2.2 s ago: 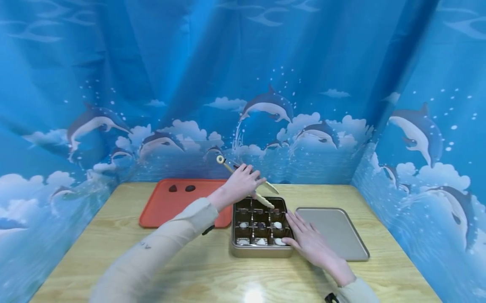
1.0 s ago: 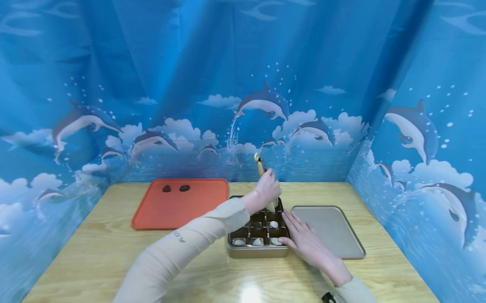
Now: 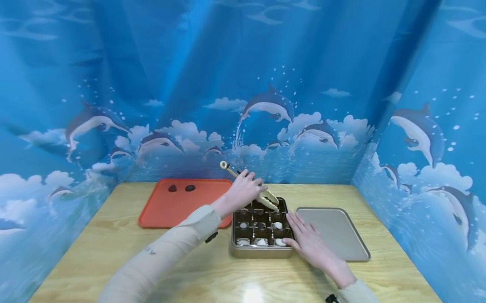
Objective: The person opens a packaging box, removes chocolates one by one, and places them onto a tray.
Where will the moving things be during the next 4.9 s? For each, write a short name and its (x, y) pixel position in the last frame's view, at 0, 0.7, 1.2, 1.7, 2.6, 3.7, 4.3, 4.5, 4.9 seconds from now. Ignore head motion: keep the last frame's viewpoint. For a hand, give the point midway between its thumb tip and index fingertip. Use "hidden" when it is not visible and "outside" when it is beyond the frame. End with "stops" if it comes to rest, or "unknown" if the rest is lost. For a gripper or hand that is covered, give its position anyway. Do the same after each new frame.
cream-tipped metal tongs: (250, 184) (220, 173) (179, 171) (176, 172) (187, 176) (180, 190) (212, 196) (219, 198) (227, 198)
square brown chocolate: (275, 205) (254, 189) (214, 183) (203, 186) (213, 183) (212, 187) stops
left hand: (264, 195) (237, 178) (198, 173) (191, 176) (200, 177) (200, 191) (228, 208) (229, 210) (234, 211)

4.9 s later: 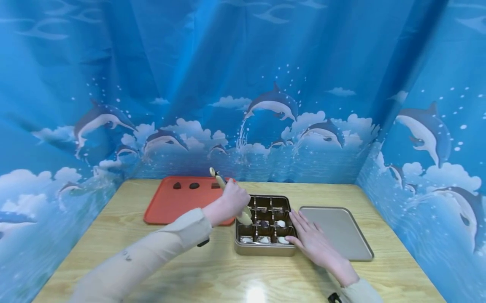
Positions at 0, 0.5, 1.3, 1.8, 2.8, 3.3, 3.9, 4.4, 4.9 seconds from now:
cream-tipped metal tongs: (231, 196) (234, 197) (219, 196) (209, 192) (129, 189) (137, 187) (140, 189) (142, 189) (170, 185)
round white chocolate: hidden hidden (247, 219) (243, 209) (171, 194) stops
left hand: (237, 209) (238, 209) (235, 208) (226, 201) (153, 191) (155, 190) (157, 190) (162, 184) (192, 185)

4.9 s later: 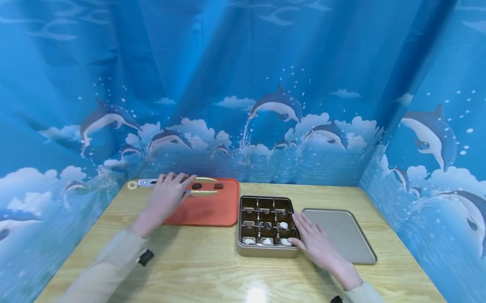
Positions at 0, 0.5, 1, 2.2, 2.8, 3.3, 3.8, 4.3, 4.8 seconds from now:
cream-tipped metal tongs: (174, 185) (205, 184) (234, 187) (262, 194) (248, 192) (226, 195) (196, 189) (159, 186) (155, 184)
dark ridged chocolate: (267, 226) (267, 226) (267, 226) (268, 225) (269, 222) (264, 213) (237, 196) (200, 190) (187, 194)
left hand: (195, 185) (225, 187) (251, 198) (266, 207) (259, 205) (244, 203) (215, 192) (179, 186) (172, 187)

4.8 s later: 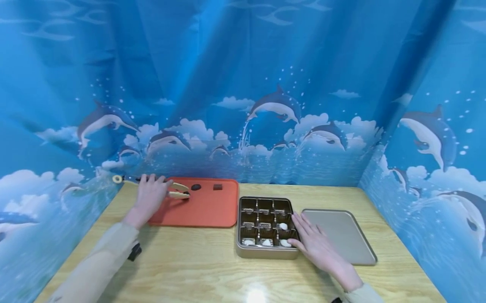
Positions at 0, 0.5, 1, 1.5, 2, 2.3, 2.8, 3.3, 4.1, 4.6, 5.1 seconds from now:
cream-tipped metal tongs: (153, 185) (153, 183) (153, 187) (155, 189) (160, 199) (158, 199) (158, 193) (160, 191) (157, 201) (163, 193) (166, 193)
dark ridged chocolate: (186, 195) (185, 197) (185, 194) (191, 194) (193, 196) (196, 195) stops
left hand: (171, 189) (171, 187) (169, 192) (172, 191) (172, 198) (170, 197) (175, 193) (176, 193) (170, 202) (178, 193) (179, 194)

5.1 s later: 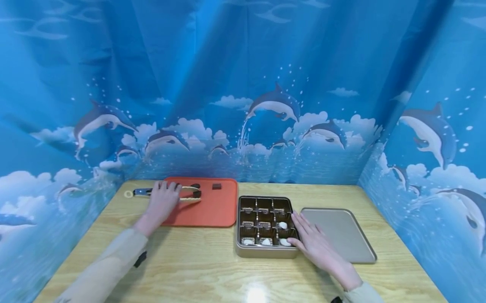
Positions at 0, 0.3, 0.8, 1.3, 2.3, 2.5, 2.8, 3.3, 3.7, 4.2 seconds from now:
cream-tipped metal tongs: (164, 193) (163, 197) (159, 197) (157, 197) (167, 189) (182, 188) (207, 190) (248, 189) (263, 193) (275, 195)
left hand: (178, 194) (176, 198) (169, 202) (167, 201) (183, 186) (198, 187) (223, 190) (261, 200) (274, 201) (282, 203)

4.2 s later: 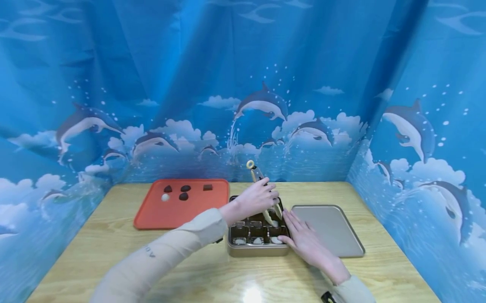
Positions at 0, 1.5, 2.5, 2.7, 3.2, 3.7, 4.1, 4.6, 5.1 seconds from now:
cream-tipped metal tongs: (265, 194) (234, 183) (173, 179) (169, 180) (163, 187) (169, 188) (176, 190) (173, 197) (192, 204)
oval white chocolate: (275, 224) (263, 207) (196, 194) (195, 194) (196, 194) (201, 195) (208, 196) (208, 196) hidden
left hand: (272, 201) (247, 193) (191, 184) (187, 184) (175, 187) (182, 191) (190, 192) (192, 198) (211, 211)

